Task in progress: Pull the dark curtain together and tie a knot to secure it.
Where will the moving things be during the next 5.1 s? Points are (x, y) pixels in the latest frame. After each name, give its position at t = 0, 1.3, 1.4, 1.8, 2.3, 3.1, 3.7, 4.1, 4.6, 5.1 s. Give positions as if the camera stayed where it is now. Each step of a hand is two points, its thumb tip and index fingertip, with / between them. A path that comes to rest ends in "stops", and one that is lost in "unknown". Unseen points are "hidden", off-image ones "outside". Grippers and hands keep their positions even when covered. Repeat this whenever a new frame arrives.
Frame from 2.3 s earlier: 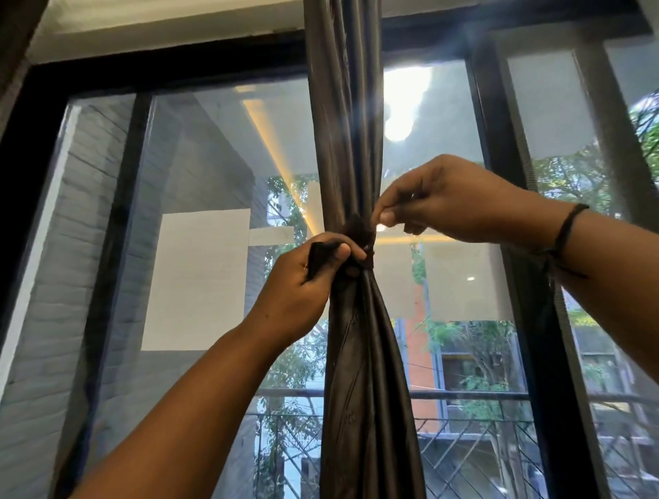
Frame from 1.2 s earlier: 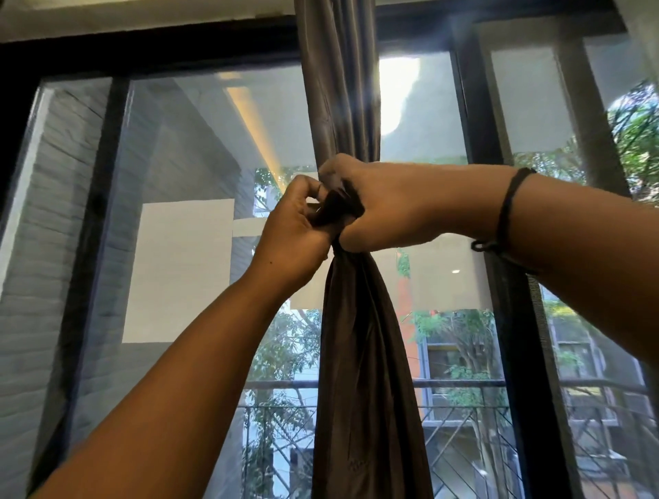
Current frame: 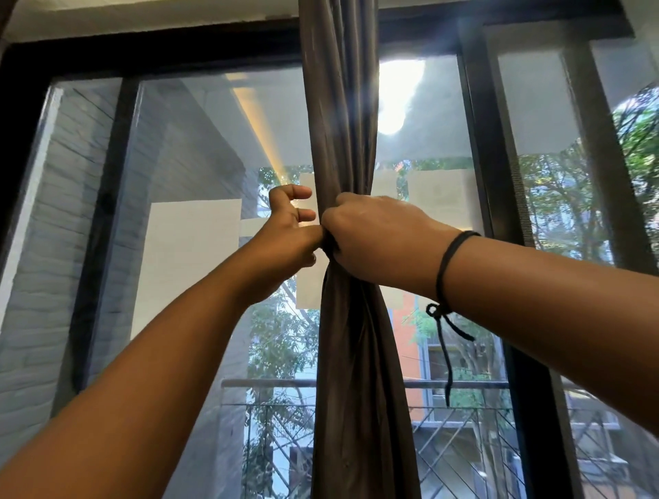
dark brown curtain: (352, 293) (384, 280) (383, 280) (379, 271) (375, 257) (376, 287) (379, 297) (347, 296) (338, 308) (344, 315)
dark brown fabric tie: (328, 244) (366, 248) (363, 249) (366, 247) (371, 246) (357, 261) (359, 253) (339, 249) stops
left hand: (338, 227)/(315, 190) (373, 277)/(357, 319) (372, 284)/(359, 329) unknown
right hand: (330, 233)/(326, 227) (369, 215)/(363, 215) (356, 210)/(360, 220) unknown

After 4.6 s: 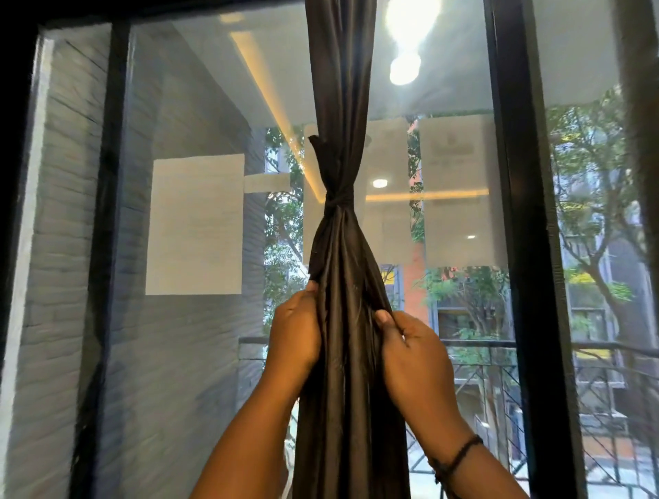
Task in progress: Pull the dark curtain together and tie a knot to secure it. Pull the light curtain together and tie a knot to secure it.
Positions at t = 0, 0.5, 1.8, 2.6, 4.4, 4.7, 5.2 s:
dark brown curtain: (342, 257) (345, 262) (344, 294) (347, 241) (344, 232) (347, 227) (365, 144)
left hand: (314, 282)/(333, 304) (339, 295)/(350, 300) (286, 270)/(257, 292) (330, 79)/(327, 102) (297, 80)/(318, 80) (299, 57)/(326, 83) (400, 181)/(341, 147)
right hand: (383, 307)/(375, 328) (351, 328)/(360, 298) (401, 252)/(398, 278) (337, 104)/(344, 148) (383, 91)/(358, 108) (418, 78)/(385, 124) (411, 208)/(407, 190)

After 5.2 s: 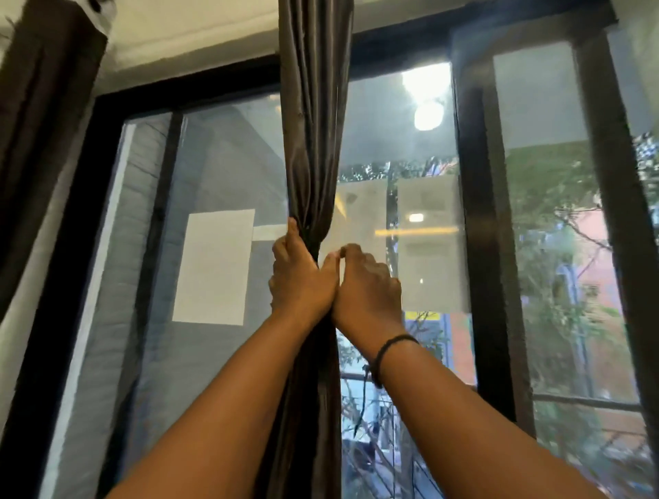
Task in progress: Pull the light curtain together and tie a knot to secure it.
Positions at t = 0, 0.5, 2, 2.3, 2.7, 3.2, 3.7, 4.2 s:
dark brown curtain: (312, 216) outside stops
light grey-green curtain: (643, 36) (643, 36) outside outside outside outside outside (584, 176)
left hand: (333, 245)/(293, 219) outside/(414, 434) outside outside outside outside outside outside
right hand: (339, 267)/(342, 252) outside outside outside outside outside outside outside

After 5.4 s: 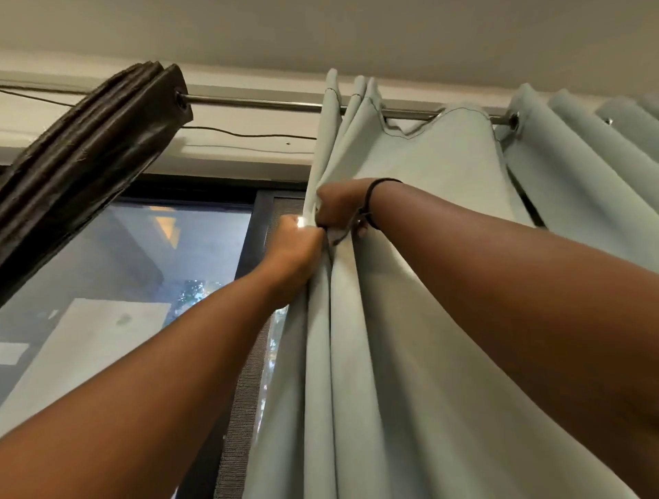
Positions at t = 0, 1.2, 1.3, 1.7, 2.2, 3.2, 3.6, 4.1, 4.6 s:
light grey-green curtain: (355, 309) (402, 313) (406, 313) (452, 318) (564, 323) (468, 488) outside outside outside

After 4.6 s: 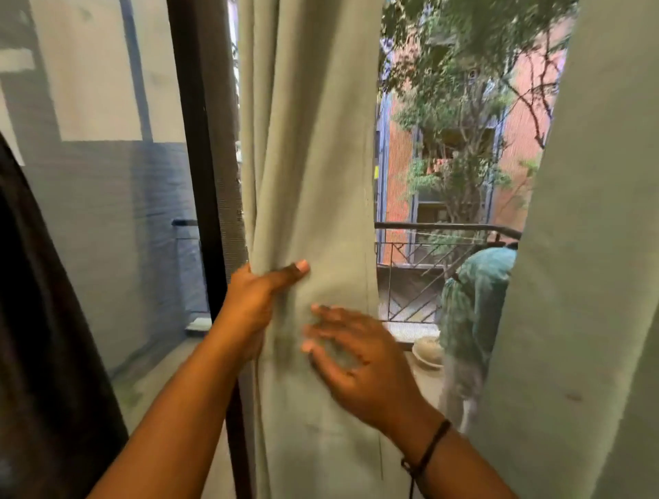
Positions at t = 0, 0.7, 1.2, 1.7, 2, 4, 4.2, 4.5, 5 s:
light grey-green curtain: (314, 247) (281, 270) (272, 256) (293, 250) (336, 257) hidden (301, 205) (320, 264) (291, 277)
light grey-green fabric tie: hidden hidden hidden hidden hidden hidden (274, 346) (298, 354) (275, 368)
left hand: (311, 267)/(302, 256) (280, 309)/(278, 288) (254, 274)/(249, 260) (281, 281)/(266, 261) (360, 315)/(331, 294) unknown
right hand: (302, 346)/(301, 314) (302, 298)/(305, 293) (268, 322)/(298, 320) (280, 323)/(299, 330) (333, 337)/(333, 338) (82, 316)/(109, 288) (163, 266)/(167, 265) (338, 324)/(321, 308) (291, 325)/(301, 323)

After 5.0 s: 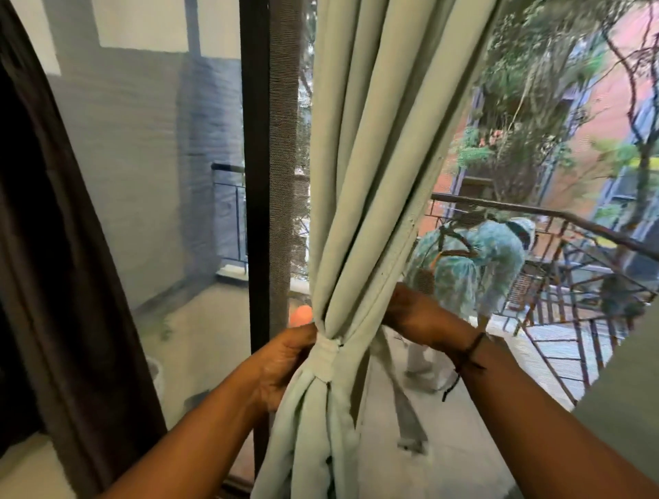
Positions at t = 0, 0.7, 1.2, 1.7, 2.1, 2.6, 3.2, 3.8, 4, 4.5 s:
light grey-green curtain: (362, 247) (343, 230) (353, 235) (413, 255) (418, 245) (453, 237) (424, 250) (336, 232) (341, 240) (358, 253)
light grey-green fabric tie: (332, 358) (333, 327) (338, 337) (258, 372) (324, 346) (458, 413) (398, 385) (256, 352) (298, 315) (336, 311)
left hand: (348, 363)/(359, 349) (329, 330)/(303, 276) (328, 334)/(308, 274) (313, 404)/(349, 387) (377, 382)/(384, 359) (462, 387)/(472, 347) (432, 370)/(437, 333) (309, 366)/(320, 339) (310, 339)/(291, 324) (338, 319)/(336, 320)
right hand: (353, 306)/(359, 303) (363, 344)/(381, 345) (355, 358)/(418, 401) (206, 318)/(247, 352) (385, 326)/(390, 310) (478, 366)/(456, 310) (398, 382)/(442, 316) (321, 353)/(322, 277) (315, 348)/(323, 278) (277, 330)/(309, 334)

